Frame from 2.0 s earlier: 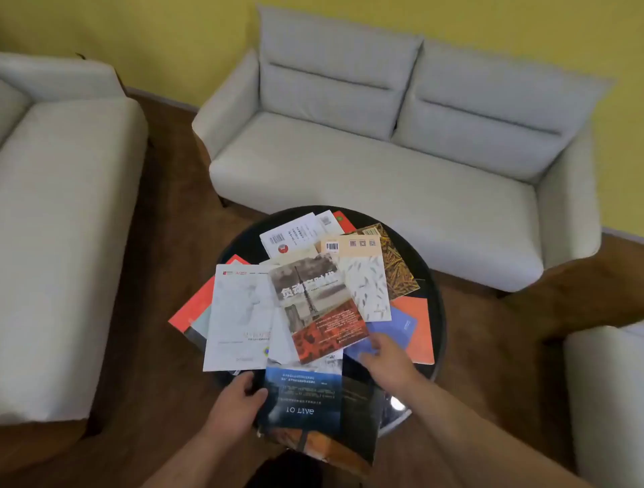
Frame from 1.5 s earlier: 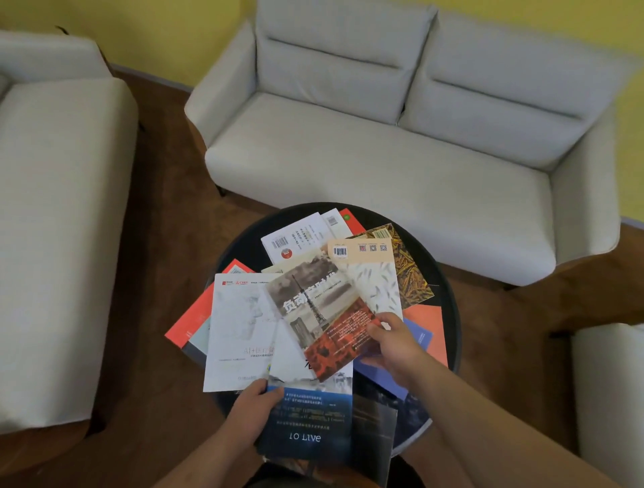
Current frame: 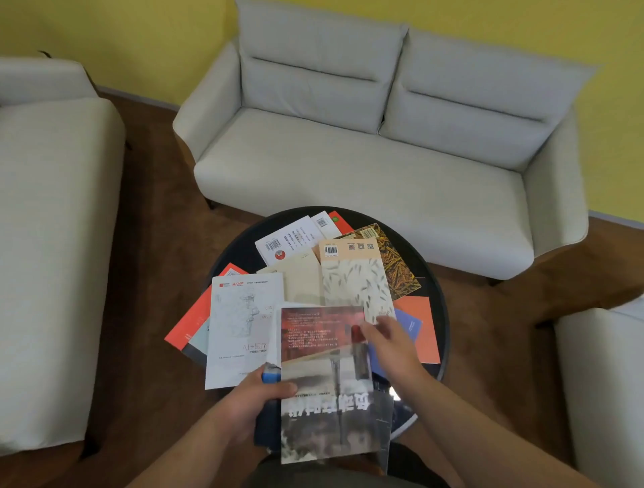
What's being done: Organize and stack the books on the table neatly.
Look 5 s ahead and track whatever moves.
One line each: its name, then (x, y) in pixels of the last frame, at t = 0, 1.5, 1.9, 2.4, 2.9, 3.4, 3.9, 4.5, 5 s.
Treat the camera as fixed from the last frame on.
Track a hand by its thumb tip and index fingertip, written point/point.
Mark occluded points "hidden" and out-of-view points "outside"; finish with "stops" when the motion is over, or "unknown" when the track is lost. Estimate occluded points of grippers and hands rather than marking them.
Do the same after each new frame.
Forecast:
black book with orange sunset cover: (382, 443) (328, 452) (329, 443) (309, 421) (300, 454) (301, 464) hidden hidden hidden
red and grey book with tower photo: (325, 382) (407, 429) (387, 419) (371, 418) (342, 419) (341, 420) (332, 419) (334, 437) (334, 437)
left hand: (298, 394)/(299, 375) (310, 447)/(311, 460) (328, 415)/(341, 421) (332, 420)/(344, 418) (296, 427)/(291, 420) (293, 427)/(294, 402) (301, 421)/(310, 407) (239, 353)/(209, 350) (236, 343)/(228, 331)
right hand: (357, 320)/(363, 322) (419, 405)/(418, 364) (406, 406)/(397, 379) (394, 407)/(388, 390) (367, 404)/(361, 400) (366, 407)/(360, 401) (362, 416)/(351, 392) (374, 300)/(380, 296) (370, 294)/(375, 284)

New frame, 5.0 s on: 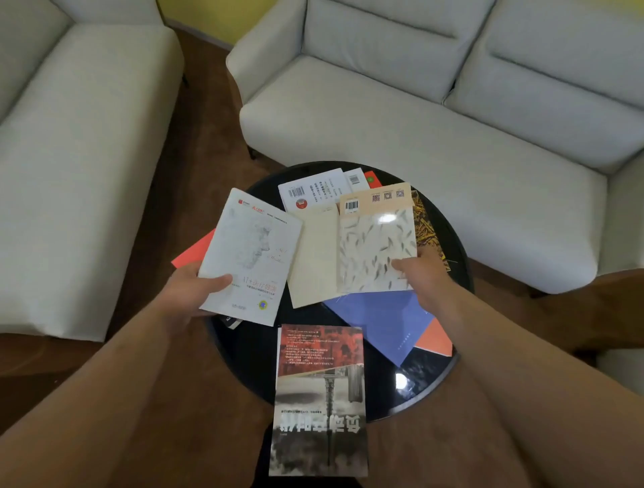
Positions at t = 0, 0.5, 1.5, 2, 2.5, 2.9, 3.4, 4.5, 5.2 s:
white book with face sketch: (251, 257) (282, 358) hidden hidden hidden hidden hidden hidden hidden
leaf-patterned book with peach band: (376, 239) (410, 311) (324, 392) (320, 386) stops
pale blue book with black strip: (200, 307) (200, 307) (200, 307) (200, 307) (200, 307) (242, 270) (242, 271) (277, 351) (320, 427)
cream Hesitation book: (315, 255) (315, 255) (315, 255) (315, 255) (315, 255) (315, 256) (315, 258) (387, 301) (391, 359)
left hand: (234, 280)/(230, 266) (264, 388)/(254, 378) (294, 367)/(300, 343) (294, 375)/(299, 360) (254, 332)/(262, 338) (224, 279)/(205, 263) (230, 284)/(221, 279) (244, 357)/(254, 358) (304, 387)/(286, 373)
right hand: (388, 264)/(397, 256) (440, 327)/(439, 310) (355, 375)/(350, 348) (345, 372)/(346, 348) (350, 327)/(353, 346) (342, 281)/(346, 283) (345, 286)/(352, 279) (415, 303)/(407, 291) (424, 385)/(412, 357)

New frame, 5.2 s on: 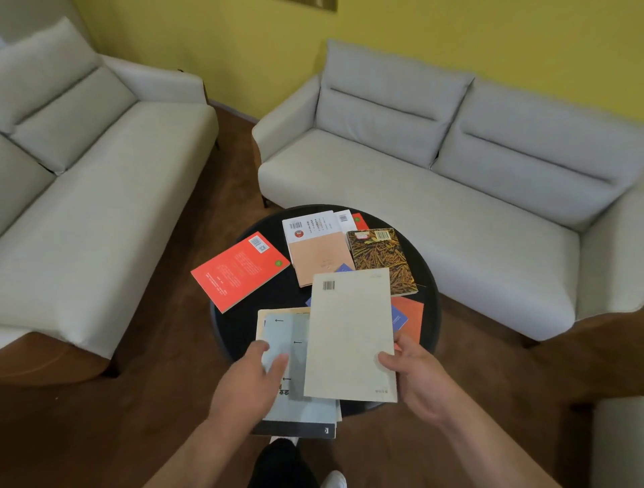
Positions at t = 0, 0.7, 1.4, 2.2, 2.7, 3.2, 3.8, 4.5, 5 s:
pale blue book with black strip: (292, 377) (269, 331) hidden hidden hidden hidden hidden hidden hidden
cream Hesitation book: (351, 334) (317, 372) (294, 370) (291, 359) (297, 370) stops
red book with green dot: (240, 271) (240, 271) (240, 271) (240, 271) (245, 268) (243, 273) (219, 252) (269, 350) (279, 344)
blue-violet book: (396, 317) (396, 317) (396, 317) (396, 317) (353, 310) (357, 318) (362, 319) (385, 339) (372, 347)
left hand: (283, 351)/(272, 346) (293, 383)/(284, 330) (273, 345)/(264, 326) (270, 338)/(270, 329) (223, 279)/(210, 277) (225, 286)/(205, 277) (199, 264)/(197, 263) (240, 375)/(238, 364) (286, 342)/(263, 319)
right hand: (375, 355)/(370, 338) (341, 362)/(336, 352) (316, 353)/(315, 335) (307, 329)/(302, 329) (365, 296)/(375, 287) (368, 310)/(372, 303) (370, 312)/(370, 300) (399, 329)/(400, 313) (386, 329)/(380, 313)

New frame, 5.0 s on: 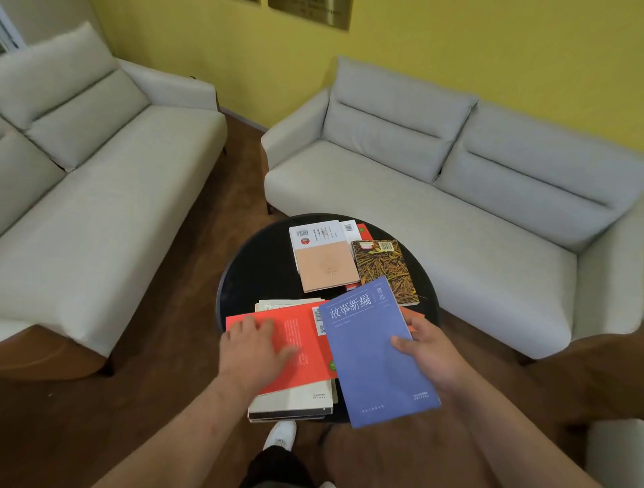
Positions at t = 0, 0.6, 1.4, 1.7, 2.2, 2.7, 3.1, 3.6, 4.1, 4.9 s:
red book with green dot: (284, 347) (286, 355) (266, 356) (264, 349) (255, 355) (255, 371) (274, 346) (326, 382) stops
blue-violet book: (376, 352) (357, 341) (304, 347) (310, 358) (299, 355) (297, 357) (313, 344) (323, 346) stops
peach and white book: (323, 255) (323, 255) (323, 255) (323, 255) (323, 255) (323, 255) (323, 255) (323, 255) (321, 243) (311, 289)
brown and yellow twig-patterned book: (384, 270) (384, 270) (384, 270) (384, 270) (384, 270) (384, 270) (384, 270) (381, 269) (381, 278) (412, 295)
left hand: (292, 344)/(269, 321) (282, 352)/(245, 326) (272, 322)/(271, 312) (271, 321)/(276, 315) (273, 321)/(275, 311) (270, 328)/(288, 347) (293, 312)/(300, 330) (305, 259)/(296, 271) (309, 248)/(307, 247) (295, 298)/(297, 286)
right hand: (390, 336)/(385, 320) (370, 322)/(364, 311) (324, 342)/(321, 329) (332, 349)/(328, 332) (323, 340)/(325, 332) (331, 322)/(306, 346) (345, 312)/(319, 329) (386, 278)/(390, 279) (387, 290)/(402, 292) (421, 301)/(429, 294)

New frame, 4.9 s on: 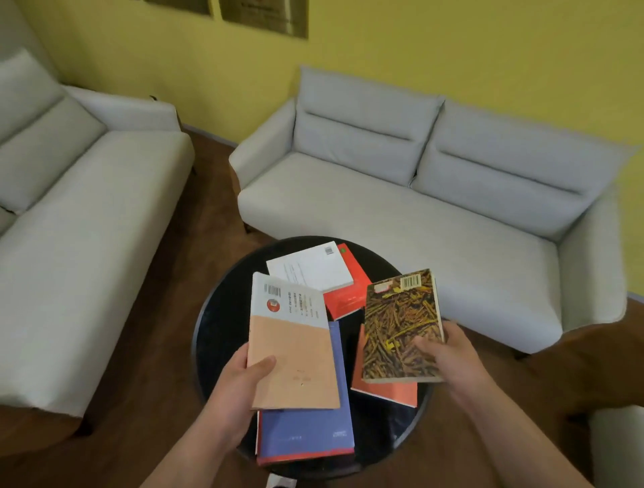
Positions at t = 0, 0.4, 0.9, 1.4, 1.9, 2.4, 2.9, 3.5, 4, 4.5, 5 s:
peach and white book: (292, 342) (278, 326) (285, 394) (274, 394) (277, 326) (259, 427) (345, 327) (346, 341) stops
brown and yellow twig-patterned book: (404, 327) (398, 359) (409, 371) (337, 388) (308, 393) (309, 393) (306, 369) (306, 380) stops
white book with line drawing: (310, 268) (310, 268) (310, 268) (310, 268) (310, 268) (310, 268) (310, 268) (312, 268) (308, 272) (304, 242) (340, 280)
orange book with black band: (382, 387) (382, 387) (382, 387) (382, 387) (382, 387) (382, 387) (382, 387) (388, 357) (379, 360) (384, 351) (421, 359)
left hand: (274, 358)/(276, 342) (284, 376)/(279, 346) (297, 400)/(279, 380) (267, 376)/(263, 365) (276, 363)/(282, 347) (262, 367)/(279, 383) (264, 348)/(289, 364) (295, 274)/(285, 261) (300, 288)/(278, 272) (296, 250)/(287, 246) (289, 279)/(289, 273)
right hand: (414, 338)/(422, 327) (416, 378)/(422, 360) (429, 392)/(431, 359) (355, 389)/(361, 379) (327, 380)/(337, 360) (348, 361)/(326, 377) (343, 341)/(316, 356) (382, 354)/(418, 362) (382, 357)/(399, 371) (395, 341)/(400, 345) (426, 337)/(433, 335)

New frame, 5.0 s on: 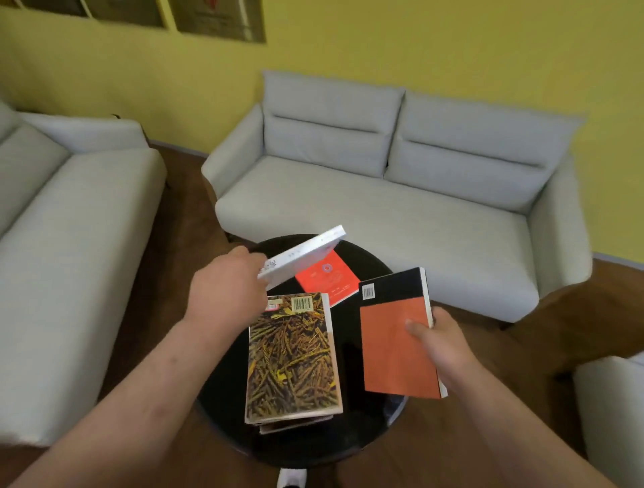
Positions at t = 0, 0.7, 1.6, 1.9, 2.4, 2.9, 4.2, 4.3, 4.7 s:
white book with line drawing: (297, 259) (317, 380) outside outside (278, 456) (289, 436) (293, 321) stops
orange book with black band: (401, 334) (417, 360) (313, 314) (308, 347) (300, 352) (294, 361) (293, 340) stops
red book with blue ring emblem: (328, 276) (328, 276) (328, 276) (328, 276) (328, 276) (328, 276) (322, 274) (320, 269) (318, 247)
left hand: (265, 274)/(265, 268) (284, 353)/(260, 319) (258, 299)/(305, 318) (291, 355)/(273, 317) (273, 347)/(261, 330) (276, 352)/(254, 331) (307, 269)/(307, 280) (311, 270)/(308, 275) (307, 253)/(308, 247)
right hand: (403, 313)/(410, 311) (431, 337)/(429, 333) (357, 332)/(344, 302) (344, 355)/(323, 328) (325, 336)/(320, 313) (317, 343)/(323, 314) (351, 291)/(351, 285) (347, 291)/(347, 285) (343, 280)/(342, 277)

